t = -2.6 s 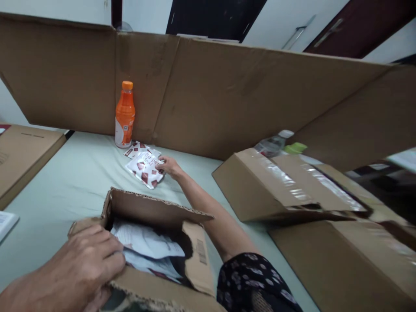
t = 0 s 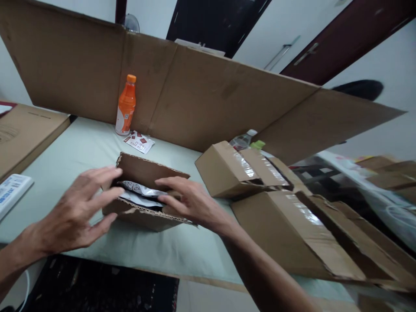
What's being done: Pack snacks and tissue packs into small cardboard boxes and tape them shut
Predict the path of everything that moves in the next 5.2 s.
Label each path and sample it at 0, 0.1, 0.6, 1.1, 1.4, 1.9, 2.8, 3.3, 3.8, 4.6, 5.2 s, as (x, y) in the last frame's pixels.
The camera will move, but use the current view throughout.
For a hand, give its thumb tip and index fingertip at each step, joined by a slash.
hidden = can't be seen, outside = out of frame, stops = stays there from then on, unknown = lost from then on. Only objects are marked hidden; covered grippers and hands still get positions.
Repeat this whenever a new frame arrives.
small cardboard box: (151, 196) (147, 196) (147, 200) (145, 191) (207, 211) (283, 223) (267, 242) (267, 242) (256, 227) (177, 215) (145, 213)
bunch of silver-white snack packets: (140, 201) (140, 201) hidden hidden hidden hidden hidden hidden hidden hidden (135, 219)
left hand: (107, 206)/(123, 194) (100, 201)/(102, 169) (117, 184)/(121, 165) (111, 196)/(124, 179) (165, 201)/(181, 190) unknown
right hand: (159, 194)/(152, 185) (176, 182)/(169, 172) (174, 185)/(164, 186) (164, 217)/(158, 189) (221, 243)/(224, 215) (271, 236)/(294, 229) (163, 238)/(163, 220) (86, 256)/(93, 225) (284, 224)/(301, 211) (185, 224)/(175, 213) (151, 233)/(142, 207)

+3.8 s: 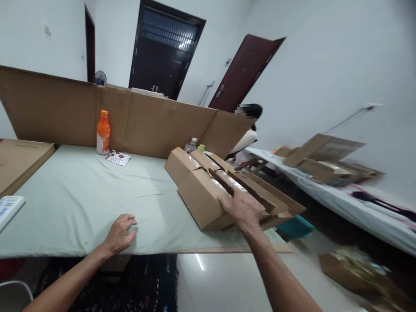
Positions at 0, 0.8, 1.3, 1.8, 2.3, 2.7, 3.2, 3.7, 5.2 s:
small cardboard box: (207, 201) (146, 192) (125, 193) (124, 203) (122, 194) (121, 193) (69, 130) stops
bunch of silver-white snack packets: hidden hidden (120, 206) (117, 210) (138, 148) (117, 153) stops
left hand: (139, 229)/(138, 221) (112, 217)/(101, 184) (100, 230)/(92, 188) unknown
right hand: (219, 193)/(226, 184) (154, 199)/(148, 196) (132, 213)/(125, 198) (132, 208)/(126, 208) (147, 154)/(155, 161) (141, 159)/(145, 163) (169, 174)/(170, 171) (181, 165)/(180, 166) (165, 150)/(164, 150)

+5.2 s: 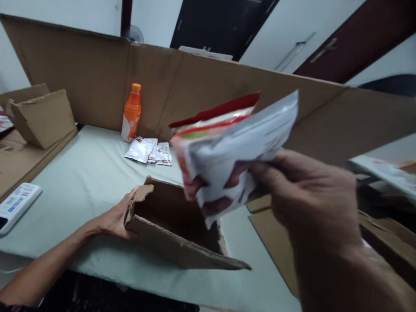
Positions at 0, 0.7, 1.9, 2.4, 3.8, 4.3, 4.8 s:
small cardboard box: (276, 243) (276, 243) hidden (212, 255) (183, 238) (114, 182) outside
bunch of white and red snack packets: (231, 160) (156, 163) stops
red snack packet: hidden hidden hidden (199, 245) (216, 142) (180, 158) (186, 155)
right hand: (239, 165)/(234, 164) (177, 185)/(174, 184) unknown

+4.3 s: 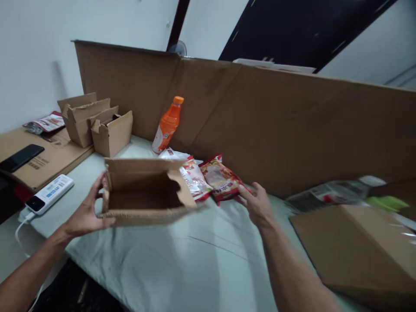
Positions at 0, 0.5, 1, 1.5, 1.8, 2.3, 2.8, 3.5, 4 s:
small cardboard box: (146, 192) (42, 143) (53, 138) hidden hidden hidden hidden (97, 140) (97, 140)
small cardboard box: (354, 251) (354, 251) (354, 251) (354, 251) outside (398, 268) outside outside (212, 291)
red snack packet: (221, 179) (231, 178) stops
white Super Meal packet: hidden hidden hidden hidden hidden hidden (253, 306) (198, 273) (241, 156)
left hand: (118, 216)/(106, 171) (47, 164)/outside (62, 151)/(19, 133) unknown
right hand: (236, 184)/(246, 179) (232, 211)/(243, 208) (224, 215)/(234, 212) (243, 210)/(251, 207) outside (389, 269)/(387, 266) unknown

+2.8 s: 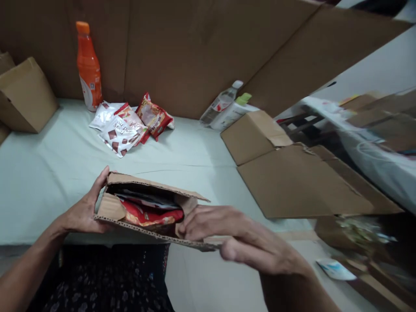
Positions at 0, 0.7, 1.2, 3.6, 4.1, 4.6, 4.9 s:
small cardboard box: (151, 211) (145, 208) (124, 206) (12, 118) stops
small cardboard box: (306, 184) (306, 184) (306, 184) (293, 177) (183, 190) (133, 208) (117, 218)
white Super Meal packet: (148, 198) (132, 200) (138, 92) (127, 110) stops
clear and red snack bags: hidden hidden hidden hidden (179, 170) (132, 211) (130, 186)
left hand: (115, 229)/(107, 168) (115, 228)/(106, 174) (93, 229)/(84, 177) unknown
right hand: (214, 252)/(181, 245) (154, 203)/(152, 209) (163, 80)/(158, 76) (299, 152)/(312, 161) (204, 197)/(195, 197) (151, 213)/(142, 208) (168, 180)/(164, 193)

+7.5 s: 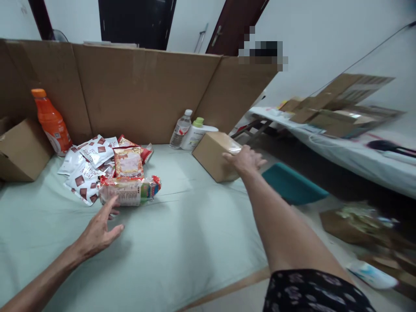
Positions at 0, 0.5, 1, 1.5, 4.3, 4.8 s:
small cardboard box: (217, 156) (216, 160) (218, 195) (228, 300) hidden hidden
purple tissue pack: hidden hidden (210, 179) (210, 179) (208, 212) (177, 215)
left hand: (119, 224)/(119, 196) (101, 270)/(111, 251) (100, 284)/(112, 267) (162, 304)/(159, 211) unknown
right hand: (222, 153)/(232, 154) (216, 147)/(224, 149) (255, 206)/(245, 204) outside (213, 268)/(222, 212) (171, 233)/(172, 208)

